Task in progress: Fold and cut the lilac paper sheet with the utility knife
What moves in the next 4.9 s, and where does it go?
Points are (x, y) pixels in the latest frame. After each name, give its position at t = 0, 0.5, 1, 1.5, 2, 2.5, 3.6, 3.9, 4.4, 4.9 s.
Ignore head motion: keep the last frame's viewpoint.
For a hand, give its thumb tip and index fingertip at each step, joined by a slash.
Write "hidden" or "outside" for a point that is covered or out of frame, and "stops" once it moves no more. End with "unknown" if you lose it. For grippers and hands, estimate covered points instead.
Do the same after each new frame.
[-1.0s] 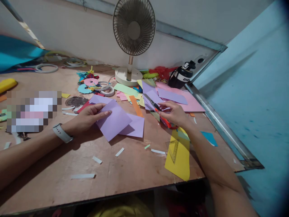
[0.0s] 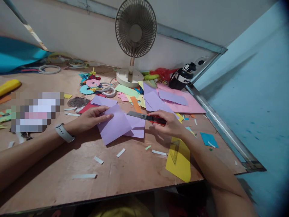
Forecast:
utility knife: (147, 118) (144, 123) (140, 126) (139, 124) (138, 125) (138, 127) (136, 129) stops
left hand: (114, 116)/(116, 115) (115, 117)/(118, 114) (116, 116)/(118, 113) (117, 132)/(127, 122) (118, 136)/(129, 125) stops
right hand: (156, 125)/(148, 117) (151, 127)/(143, 121) (146, 127)/(137, 123) (144, 125)/(136, 121) (143, 127)/(136, 124) (145, 128)/(138, 126) (143, 132)/(136, 129) (142, 133)/(136, 130) stops

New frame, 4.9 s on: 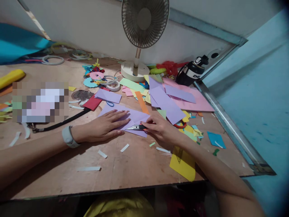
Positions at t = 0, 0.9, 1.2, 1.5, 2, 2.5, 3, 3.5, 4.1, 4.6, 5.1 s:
utility knife: (140, 127) (137, 129) (135, 130) (133, 130) (131, 132) (130, 132) (142, 114) (149, 106) (150, 109) stops
left hand: (121, 131)/(132, 120) (119, 125)/(127, 117) (118, 125)/(127, 117) (119, 125)/(127, 116) (119, 125)/(127, 116) (119, 125)/(127, 116) (118, 125)/(127, 117) (118, 125)/(128, 116) (119, 125)/(127, 116) (119, 125)/(127, 115) (115, 124)/(125, 110)
right hand: (145, 130)/(139, 125) (143, 132)/(135, 128) (141, 133)/(134, 129) (139, 134)/(134, 129) (136, 135)/(131, 131) (136, 136)/(131, 131) (147, 120)/(141, 113) (154, 112)/(151, 105) (141, 127)/(135, 121) (135, 126)/(130, 123) (142, 116)/(131, 112)

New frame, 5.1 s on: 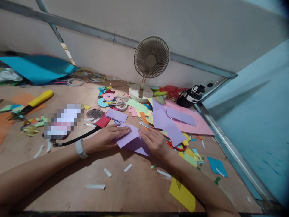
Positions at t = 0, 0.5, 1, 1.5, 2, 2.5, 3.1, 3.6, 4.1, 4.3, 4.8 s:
lilac paper sheet: (128, 136) (126, 130) (126, 128) (123, 120) (128, 133) (132, 135) (128, 149) (132, 145) (133, 141) stops
lilac paper piece: hidden hidden hidden hidden hidden (119, 126) (127, 121) stops
left hand: (122, 143)/(131, 131) (120, 123)/(122, 121) (125, 127)/(125, 127) (122, 117)/(121, 120) (129, 130)/(126, 133) (126, 122)/(119, 130) (120, 120)/(120, 109) (123, 154)/(130, 150) (129, 163)/(138, 145) (132, 178)/(137, 146) (131, 176)/(135, 148)
right hand: (146, 137)/(137, 133) (138, 139)/(136, 140) (136, 139)/(135, 142) (141, 133)/(138, 137) (140, 143)/(135, 132) (144, 143)/(137, 143) (142, 153)/(134, 155) (141, 150)/(138, 151) (138, 142)/(143, 145) (139, 142)/(143, 145) (140, 141)/(144, 144)

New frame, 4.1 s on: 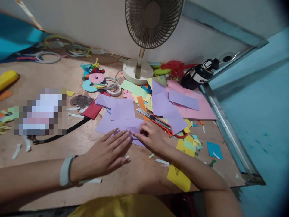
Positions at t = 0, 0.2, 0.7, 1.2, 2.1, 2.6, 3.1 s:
left hand: (126, 156)/(135, 138) (129, 170)/(134, 139) (128, 168)/(131, 139) (128, 167)/(131, 139) (128, 169)/(131, 138) (127, 171)/(130, 137) (113, 171)/(124, 140)
right hand: (134, 133)/(140, 136) (135, 132)/(140, 135) (137, 131)/(141, 135) (136, 131)/(141, 135) (140, 133)/(140, 130) (127, 164)/(132, 136) (134, 164)/(137, 137)

